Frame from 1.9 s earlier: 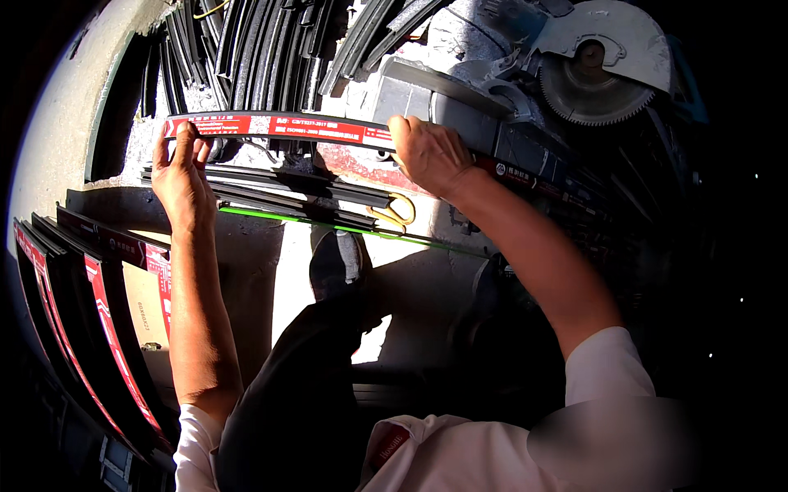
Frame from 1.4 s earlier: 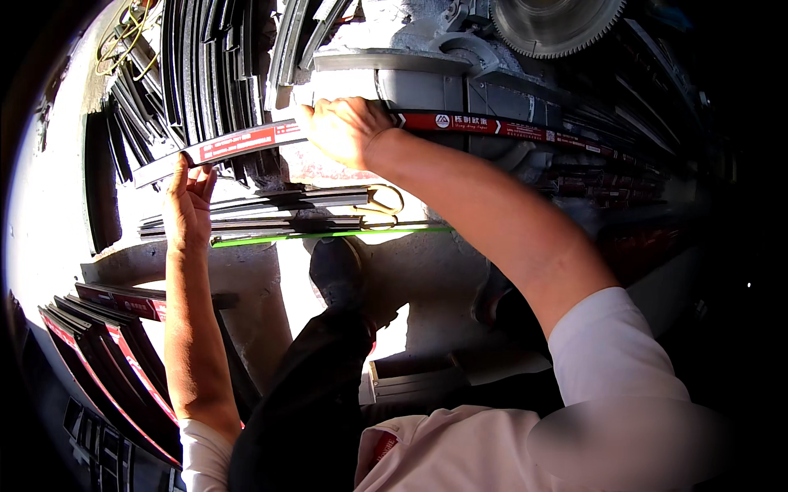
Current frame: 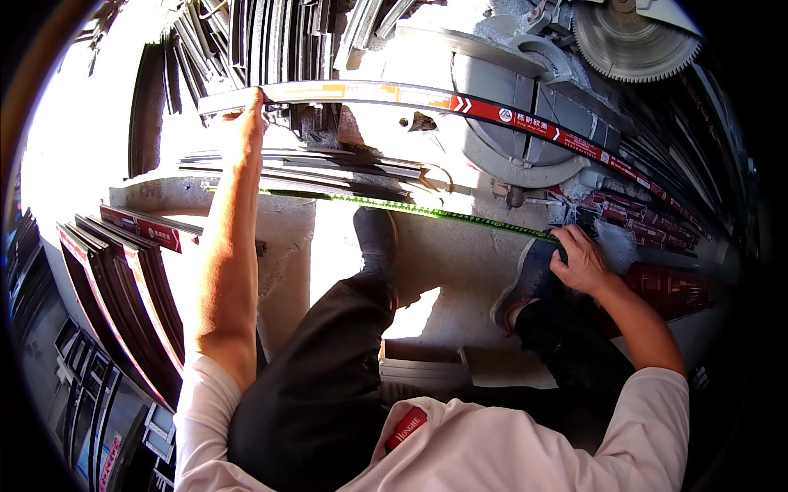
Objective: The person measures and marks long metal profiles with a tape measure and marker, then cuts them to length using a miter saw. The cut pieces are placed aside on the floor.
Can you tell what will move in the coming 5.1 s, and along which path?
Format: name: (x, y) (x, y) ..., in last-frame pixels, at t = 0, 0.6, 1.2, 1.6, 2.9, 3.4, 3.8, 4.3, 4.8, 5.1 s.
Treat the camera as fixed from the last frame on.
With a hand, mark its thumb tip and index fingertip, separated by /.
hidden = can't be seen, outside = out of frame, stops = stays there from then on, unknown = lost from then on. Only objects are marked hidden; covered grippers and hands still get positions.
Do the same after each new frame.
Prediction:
long black metal profile with red label film: (505, 116) (505, 116) (508, 116) (507, 116) (523, 118) (530, 119) stops
tape measure with green blade: (412, 209) (408, 132) (413, 107) (411, 107) (410, 107) (406, 106) stops
left hand: (260, 92)/(259, 103) (266, 83)/(257, 86) (296, 73)/(263, 88) (304, 80)/(262, 87) (263, 107)/(259, 87) stops
right hand: (558, 252)/(556, 232) (581, 185)/(578, 172) (574, 161)/(571, 153) (573, 152)/(574, 149) (568, 149)/(569, 144) (561, 143)/(568, 136) (558, 143)/(564, 135) (555, 139)/(562, 134) (552, 135)/(562, 135) (551, 133)/(560, 133)

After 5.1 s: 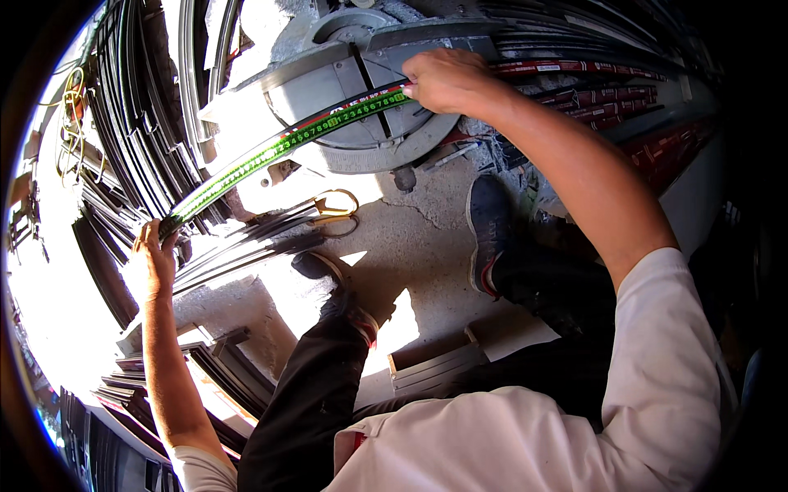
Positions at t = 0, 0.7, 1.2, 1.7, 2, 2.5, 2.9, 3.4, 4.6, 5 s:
white marker with blue end: (449, 157) (449, 157) (449, 157) (449, 157) (449, 157) (449, 157) (449, 157) (440, 160) (454, 123) (447, 124)
left hand: (172, 233)/(158, 219) (244, 200)/(225, 160) (406, 150)/(383, 96) (412, 144)/(380, 94) (410, 144)/(382, 92) (406, 143)/(379, 91) (405, 144)/(378, 91) (403, 145)/(381, 91) (413, 146)/(383, 91) (413, 141)/(384, 93)
right hand: (409, 89)/(420, 82) (406, 89)/(415, 80) (418, 84)/(413, 80) (408, 86)/(411, 79) (412, 85)/(413, 79) (401, 90)/(405, 58) (477, 102)/(486, 96) (444, 153)/(450, 165) (442, 131)/(448, 125) (435, 130)/(440, 123)

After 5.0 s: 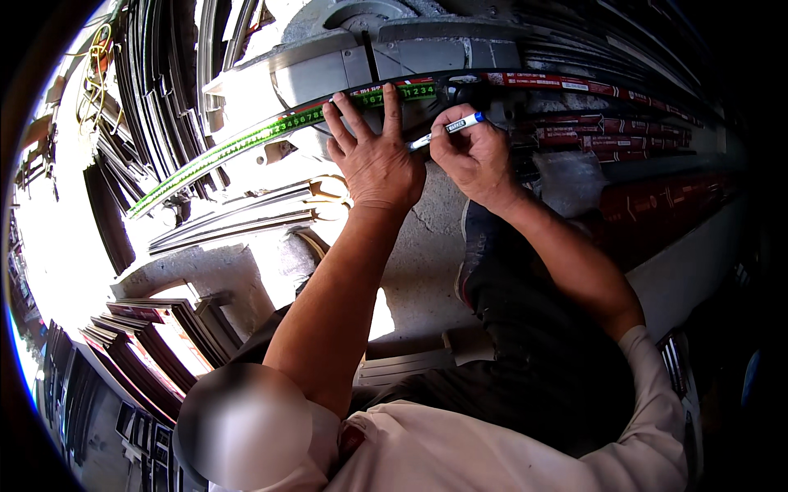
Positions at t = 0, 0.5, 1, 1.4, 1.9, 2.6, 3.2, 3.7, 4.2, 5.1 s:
white marker with blue end: (447, 129) (433, 44) (408, 54) (406, 56) (405, 56) (404, 57) (405, 55) (405, 54) (463, 72) (439, 135)
right hand: (434, 133)/(441, 127) (420, 55)/(421, 50) (398, 65)/(399, 61) (398, 66)/(395, 61) unknown

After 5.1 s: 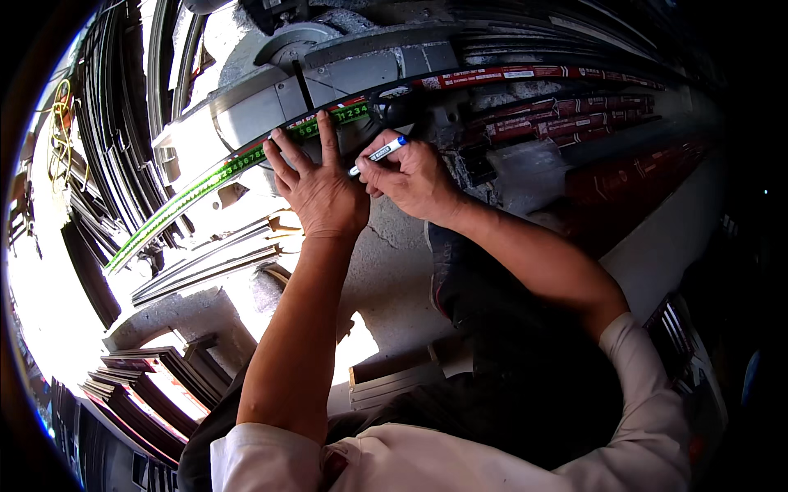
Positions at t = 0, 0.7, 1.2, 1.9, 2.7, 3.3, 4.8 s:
long black metal profile with red label film: (342, 103) (342, 103) (342, 103) (342, 103) (308, 121) (314, 120) (323, 105)
tape measure with green blade: (240, 164) (239, 164) (238, 165) (236, 163) (275, 172) (276, 187) (304, 240)
white marker with blue end: (379, 154) (427, 178) (426, 197) stops
small translucent marker cap: (353, 172) (404, 197) (410, 213) stops
left hand: (363, 164)/(323, 113) (350, 166)/(321, 112) (353, 168)/(322, 113) (348, 163)/(314, 114) (227, 168)/(199, 170) (209, 182)/(203, 192) (201, 169)/(189, 180)
right hand: (359, 163)/(364, 165) (414, 178)/(418, 189) (395, 117)/(419, 75) (375, 118)/(378, 94) (381, 122)/(383, 97) (389, 131)/(388, 102) (508, 64)/(509, 68)

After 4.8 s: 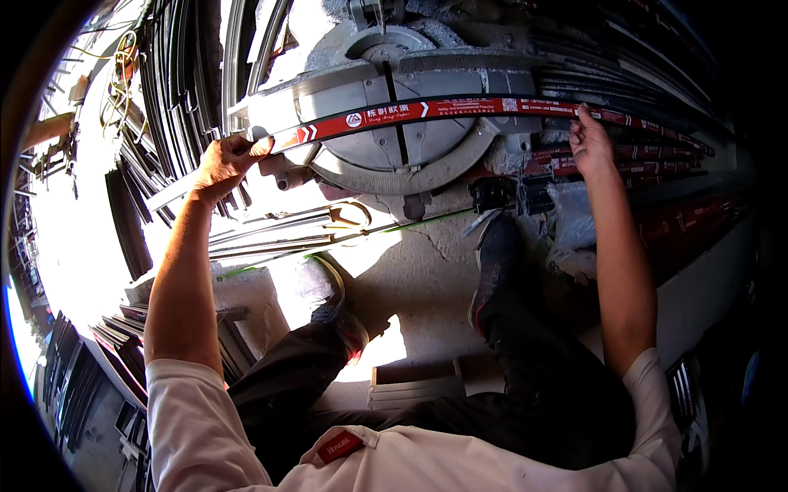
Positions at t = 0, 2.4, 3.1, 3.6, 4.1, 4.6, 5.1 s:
long black metal profile with red label film: (400, 109) (399, 85) (387, 85) stops
miter saw head with gray guard and teal handle: hidden outside (451, 76) stops
left hand: (272, 146)/(255, 154) (280, 120)/(253, 132) (277, 121)/(250, 134) stops

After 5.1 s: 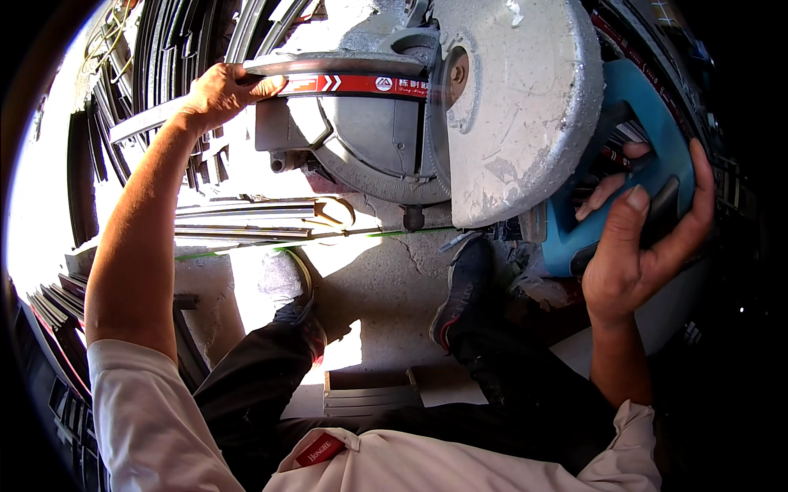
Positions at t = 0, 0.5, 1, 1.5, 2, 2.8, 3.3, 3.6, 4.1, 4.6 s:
long black metal profile with red label film: (406, 86) (408, 87) (408, 88) (408, 87) (403, 89) (288, 87) (281, 86) stops
miter saw head with gray guard and teal handle: (540, 118) (545, 115) (546, 114) (544, 115) (546, 124) (628, 123) (623, 131) (615, 131) (592, 128) (580, 128)
left hand: (285, 88)/(244, 101) (285, 86)/(243, 100) (284, 88)/(241, 99) (288, 85)/(242, 99) (275, 90)/(237, 101) (262, 85)/(231, 104) stops
right hand: (637, 188)/(691, 140) (643, 182)/(694, 133) (638, 181)/(692, 134) (632, 184)/(690, 139) (614, 185)/(675, 140) (590, 185)/(677, 147) (580, 191)/(667, 158) (567, 189)/(658, 162) (548, 193)/(634, 166) (537, 203)/(624, 176)

